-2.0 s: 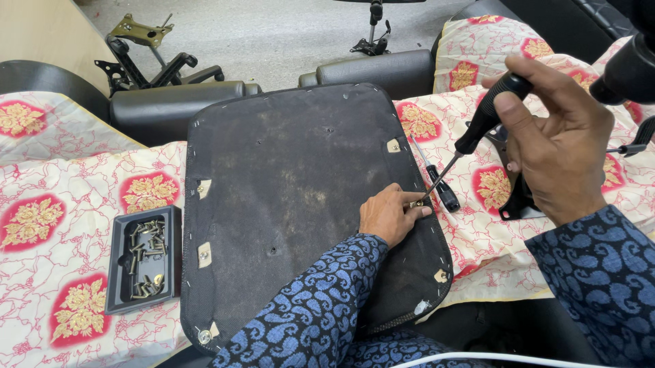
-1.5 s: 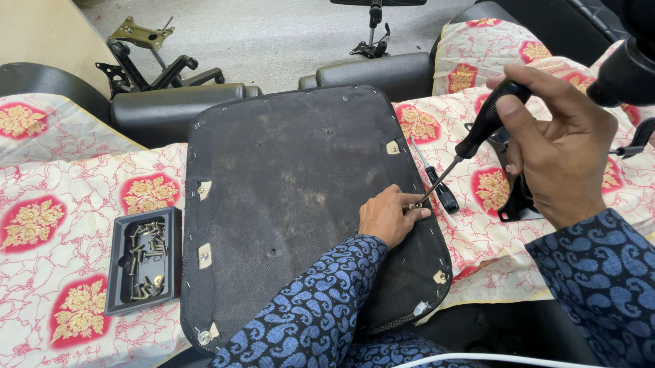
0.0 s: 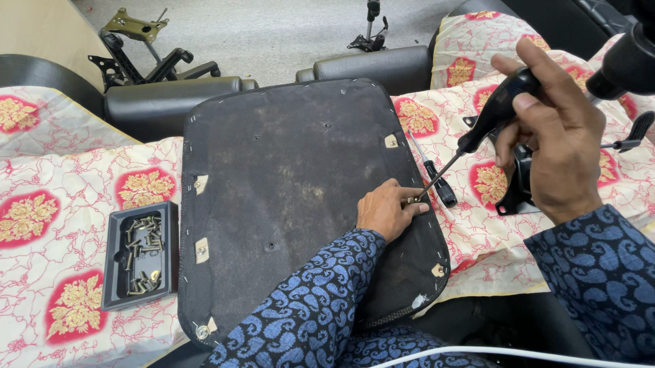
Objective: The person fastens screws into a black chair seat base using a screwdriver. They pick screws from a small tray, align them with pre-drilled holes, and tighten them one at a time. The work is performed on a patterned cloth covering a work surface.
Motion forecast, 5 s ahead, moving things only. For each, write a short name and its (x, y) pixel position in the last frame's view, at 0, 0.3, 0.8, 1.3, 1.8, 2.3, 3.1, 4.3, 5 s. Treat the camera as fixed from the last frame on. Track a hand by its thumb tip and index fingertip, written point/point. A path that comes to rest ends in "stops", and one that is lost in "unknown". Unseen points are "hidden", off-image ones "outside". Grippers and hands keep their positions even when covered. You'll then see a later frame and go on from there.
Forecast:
right hand: (526, 107)/(521, 48) (503, 96)/(511, 63) (489, 101)/(501, 68) (485, 104)/(497, 65) (491, 101)/(501, 75) (486, 102)/(494, 75) (520, 96)/(501, 60) (510, 98)/(503, 57) (504, 100)/(495, 69)

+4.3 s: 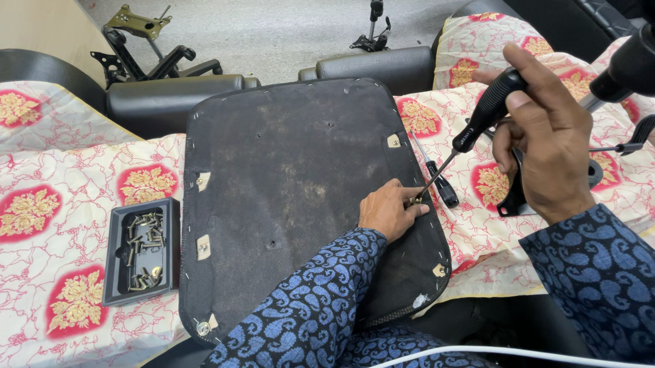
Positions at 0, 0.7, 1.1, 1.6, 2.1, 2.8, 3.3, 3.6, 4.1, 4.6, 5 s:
large black-handled screwdriver: (474, 130) (474, 132) (470, 129) (473, 129) (469, 128) (474, 133) (472, 131) (460, 125) (461, 127) (467, 128) (468, 127)
right hand: (516, 99)/(511, 58) (510, 101)/(502, 70) (508, 98)/(502, 68) (508, 98)/(506, 64) (497, 101)/(499, 65) (491, 92)/(493, 71) (486, 94)/(493, 67) (489, 99)/(488, 63) (487, 100)/(486, 71) (492, 97)/(495, 66) (511, 87)/(500, 55)

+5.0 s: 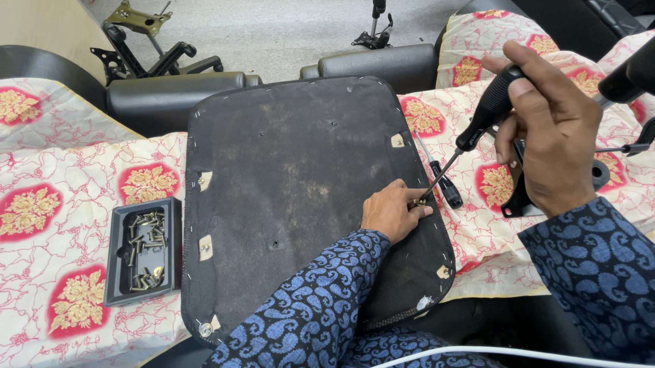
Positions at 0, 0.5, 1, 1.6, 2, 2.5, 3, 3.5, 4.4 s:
right hand: (520, 88)/(510, 54) (520, 90)/(506, 58) (517, 95)/(507, 62) (500, 98)/(503, 63) (513, 97)/(510, 58) (521, 95)/(512, 61) (524, 98)/(512, 65) (519, 99)/(510, 66) (505, 90)/(503, 76)

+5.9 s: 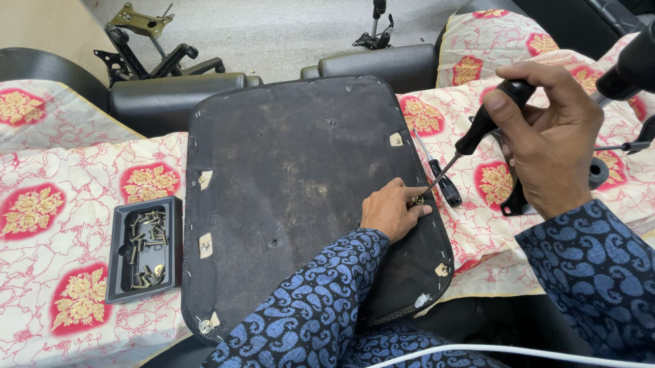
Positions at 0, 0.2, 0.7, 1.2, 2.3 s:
right hand: (493, 94)/(502, 76) (523, 89)/(506, 64) (530, 94)/(510, 69) (528, 88)/(507, 62) (526, 91)/(511, 66)

